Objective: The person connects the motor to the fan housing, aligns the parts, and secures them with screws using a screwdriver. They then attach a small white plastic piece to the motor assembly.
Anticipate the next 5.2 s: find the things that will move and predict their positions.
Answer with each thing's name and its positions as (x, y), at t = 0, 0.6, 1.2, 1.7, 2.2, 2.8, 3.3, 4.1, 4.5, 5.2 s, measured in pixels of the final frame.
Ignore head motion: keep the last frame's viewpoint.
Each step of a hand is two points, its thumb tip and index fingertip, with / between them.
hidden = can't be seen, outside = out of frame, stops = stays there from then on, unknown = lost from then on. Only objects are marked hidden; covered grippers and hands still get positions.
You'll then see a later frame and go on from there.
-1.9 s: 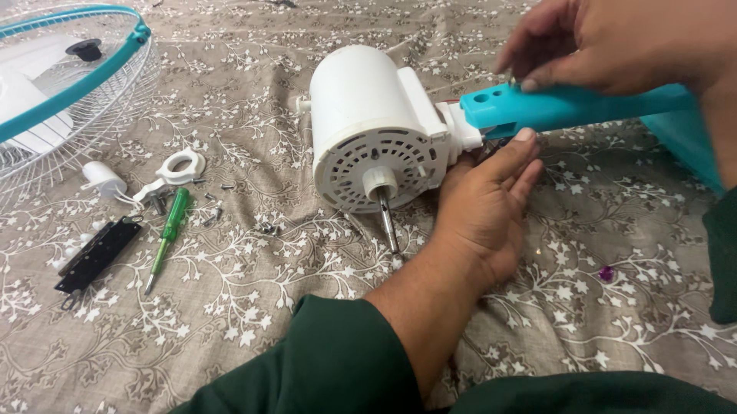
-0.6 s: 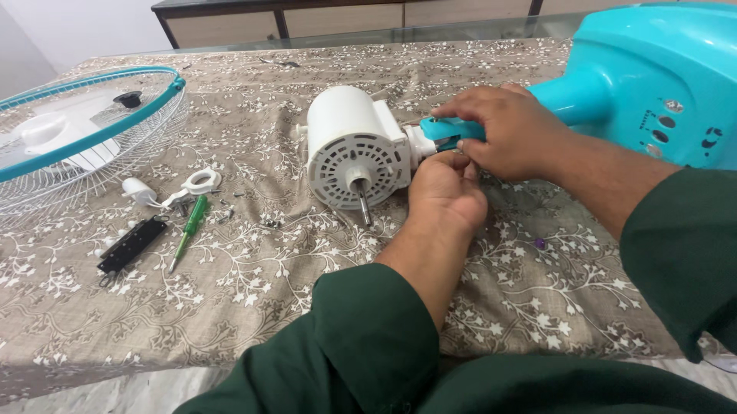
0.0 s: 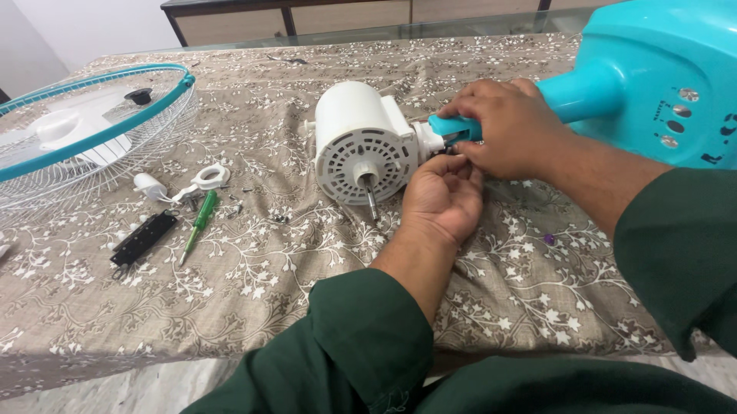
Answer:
green screwdriver: (199, 224) (199, 224) (199, 224) (199, 224) (277, 191) (412, 133) (586, 129) (476, 31) (458, 40) (432, 51)
left hand: (460, 157)/(456, 144) (456, 154)/(458, 150) (462, 146)/(478, 143) (458, 147)/(472, 145) (468, 154)/(480, 152) (444, 149)/(462, 144) (453, 147)/(462, 143) (452, 147)/(462, 149) (454, 147)/(458, 148) (450, 151)/(453, 148)
right hand: (463, 153)/(445, 117) (471, 149)/(451, 115) (258, 231)/(233, 218) (228, 238)/(150, 233) (209, 243)/(202, 245) (397, 77)/(414, 36) (549, 135)/(532, 147) (459, 65)/outside (443, 72)/outside (422, 40)/outside

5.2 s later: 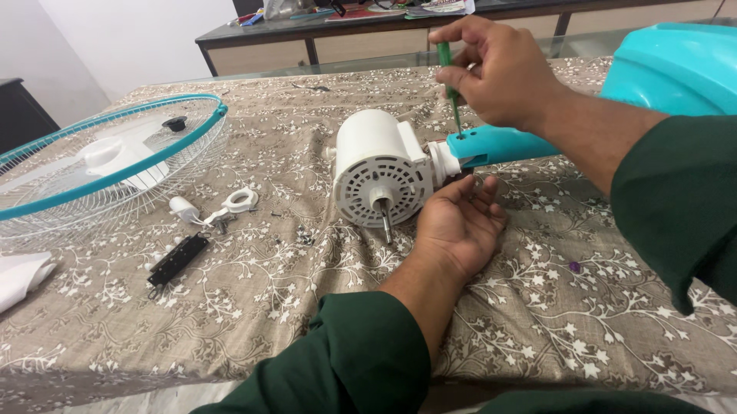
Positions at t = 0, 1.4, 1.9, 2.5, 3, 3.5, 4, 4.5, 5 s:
green screwdriver: (450, 85) (474, 79) (462, 84) (473, 81) (471, 83) (459, 86) (474, 83) stops
left hand: (468, 180)/(471, 176) (470, 175)/(477, 171) (468, 175)/(476, 172) (470, 175)/(478, 171) (472, 174)/(479, 173) (474, 175)/(478, 173) (472, 175)/(476, 174) (474, 175)/(486, 171) (471, 173)/(480, 174)
right hand: (439, 77)/(438, 40) (458, 65)/(474, 41) (459, 66)/(464, 39) (454, 78)/(466, 46) (456, 63)/(468, 44) (452, 70)/(458, 47) (459, 76)/(474, 44) (459, 78)/(474, 43) (461, 80)/(466, 40)

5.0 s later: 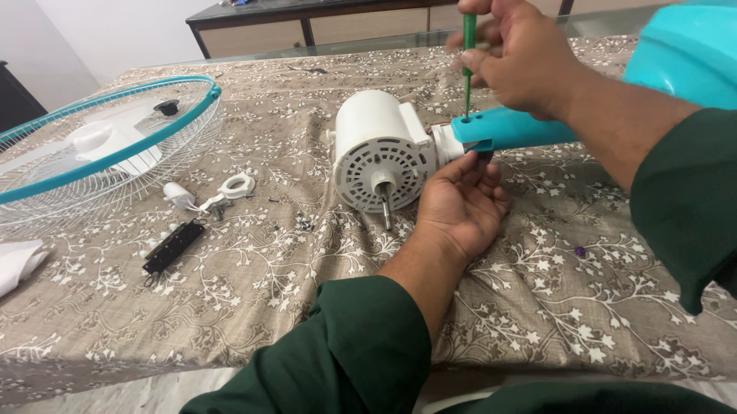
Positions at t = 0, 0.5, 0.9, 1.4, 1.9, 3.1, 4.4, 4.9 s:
right hand: (460, 56)/(466, 13) (451, 71)/(457, 17) (455, 68)/(457, 16) (462, 67)/(459, 13) (463, 73)/(460, 12) (466, 74)/(480, 15) (467, 80)/(470, 13) (457, 82)/(477, 20)

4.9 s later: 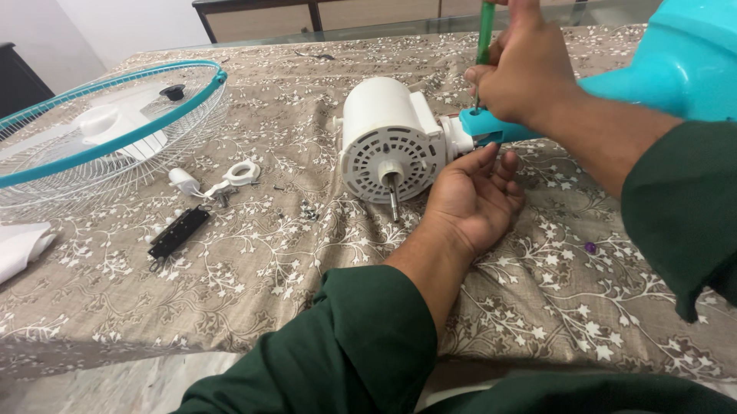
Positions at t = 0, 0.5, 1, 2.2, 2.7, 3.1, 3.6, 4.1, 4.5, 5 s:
green screwdriver: (483, 48) (565, 38) (605, 95) (473, 55) (478, 45) (473, 50) (483, 50) (486, 52) (474, 59) (489, 51)
right hand: (471, 70)/(495, 4) (541, 49)/outside (574, 106)/(641, 54) (475, 44)/(470, 46) (465, 47)/(487, 47) (469, 59)/(463, 8) (472, 61)/(499, 63) (476, 62)/(494, 58) (469, 64)/(466, 62) (467, 67)/(493, 67)

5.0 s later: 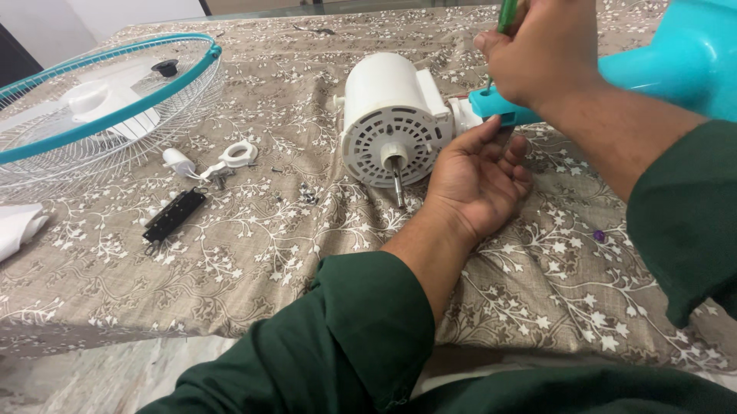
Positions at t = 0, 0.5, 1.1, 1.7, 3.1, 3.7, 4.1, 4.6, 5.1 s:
green screwdriver: (504, 23) (594, 94) (588, 150) (361, 115) (253, 200) stops
white plastic wing knob with bolt: (213, 171) (213, 171) (213, 171) (213, 171) (208, 155) (388, 123) (524, 162) (574, 117) (583, 139)
left hand: (492, 120)/(500, 122) (490, 121)/(507, 125) (563, 193)/(572, 157) (358, 151)/(360, 114) (220, 160)/(215, 150) (403, 131)/(389, 121) (528, 171)/(544, 122) (485, 77)/(473, 27) (481, 113)/(456, 89)
right hand: (480, 41)/(507, 42) (565, 100)/(631, 51) (583, 134)/(604, 120) (525, 170)/(535, 172) (504, 194)/(525, 193) (512, 187)/(524, 172) (529, 173)/(513, 152) (593, 116)/(567, 126) (608, 130)/(577, 147)

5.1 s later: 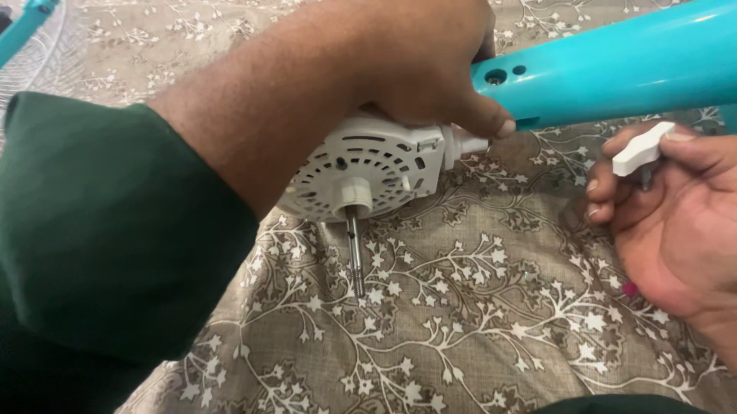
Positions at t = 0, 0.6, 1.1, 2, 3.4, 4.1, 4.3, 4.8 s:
white plastic wing knob with bolt: (643, 151) (647, 143) (695, 176) outside (551, 109) (579, 124) (571, 136) (587, 131)
left hand: (498, 136)/(451, 85) (499, 135)/(454, 86) (525, 52)/outside (552, 164)/(564, 153) (551, 159)/(553, 147) (548, 158)/(548, 148) (550, 156)/(550, 148) (545, 152)/(553, 143)
right hand: (684, 140)/(631, 163) (682, 136)/(628, 150) (669, 131)/(642, 129) (695, 135)/outside (524, 76)/(550, 47) (554, 89)/(557, 22) (545, 88)/(532, 46) (549, 106)/outside

